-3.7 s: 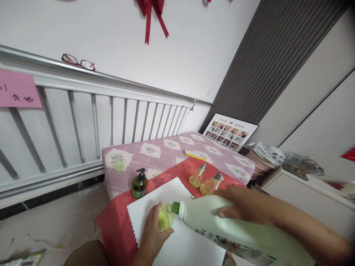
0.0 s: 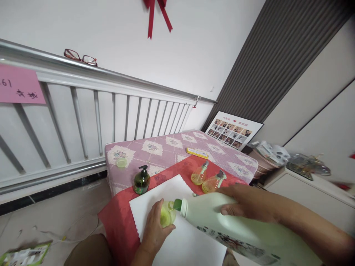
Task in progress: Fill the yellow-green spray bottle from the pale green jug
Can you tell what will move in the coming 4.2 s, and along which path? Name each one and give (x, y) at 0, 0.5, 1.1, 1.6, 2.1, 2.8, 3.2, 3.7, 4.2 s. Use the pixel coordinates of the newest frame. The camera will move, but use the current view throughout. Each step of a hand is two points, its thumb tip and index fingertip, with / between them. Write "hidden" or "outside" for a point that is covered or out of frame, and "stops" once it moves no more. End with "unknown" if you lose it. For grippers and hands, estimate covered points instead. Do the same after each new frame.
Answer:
pale green jug: (248, 229) (247, 229) (248, 229) (248, 229) (248, 229) (248, 229) (248, 228) (247, 227) (247, 237)
right hand: (222, 210)/(218, 204) (222, 210)/(217, 204) (222, 209)/(218, 203) (221, 210)/(218, 204) (221, 209)/(217, 203) (223, 209)/(218, 204) (222, 208)/(217, 203) (220, 207)/(216, 203) (228, 218)/(223, 211)

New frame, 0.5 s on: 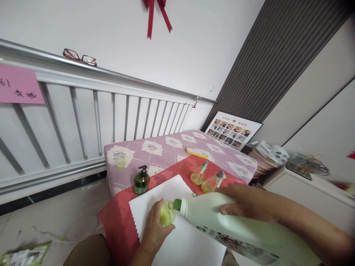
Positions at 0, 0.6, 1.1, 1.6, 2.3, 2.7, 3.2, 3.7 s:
pale green jug: (247, 228) (247, 229) (247, 229) (247, 229) (247, 228) (247, 227) (246, 227) (246, 236)
right hand: (221, 210)/(217, 204) (221, 209)/(217, 203) (221, 209)/(217, 204) (221, 209)/(217, 203) (223, 209)/(217, 203) (221, 208)/(217, 203) (220, 206)/(216, 203) (228, 218)/(223, 211)

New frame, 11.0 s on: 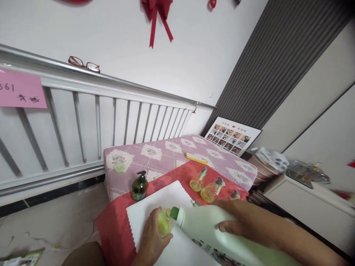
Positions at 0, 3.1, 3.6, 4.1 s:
pale green jug: (233, 237) (206, 224) stops
yellow-green spray bottle: (165, 222) (171, 255) (170, 255) (168, 254)
gray and green trigger spray head: (195, 204) (222, 241) (214, 242) (187, 249)
left hand: (166, 234)/(158, 209) outside/(162, 232) outside/(162, 232) outside/(162, 231)
right hand: (222, 223)/(213, 215) (211, 240)/(206, 220) (208, 247)/(203, 228) (180, 255)/(176, 241)

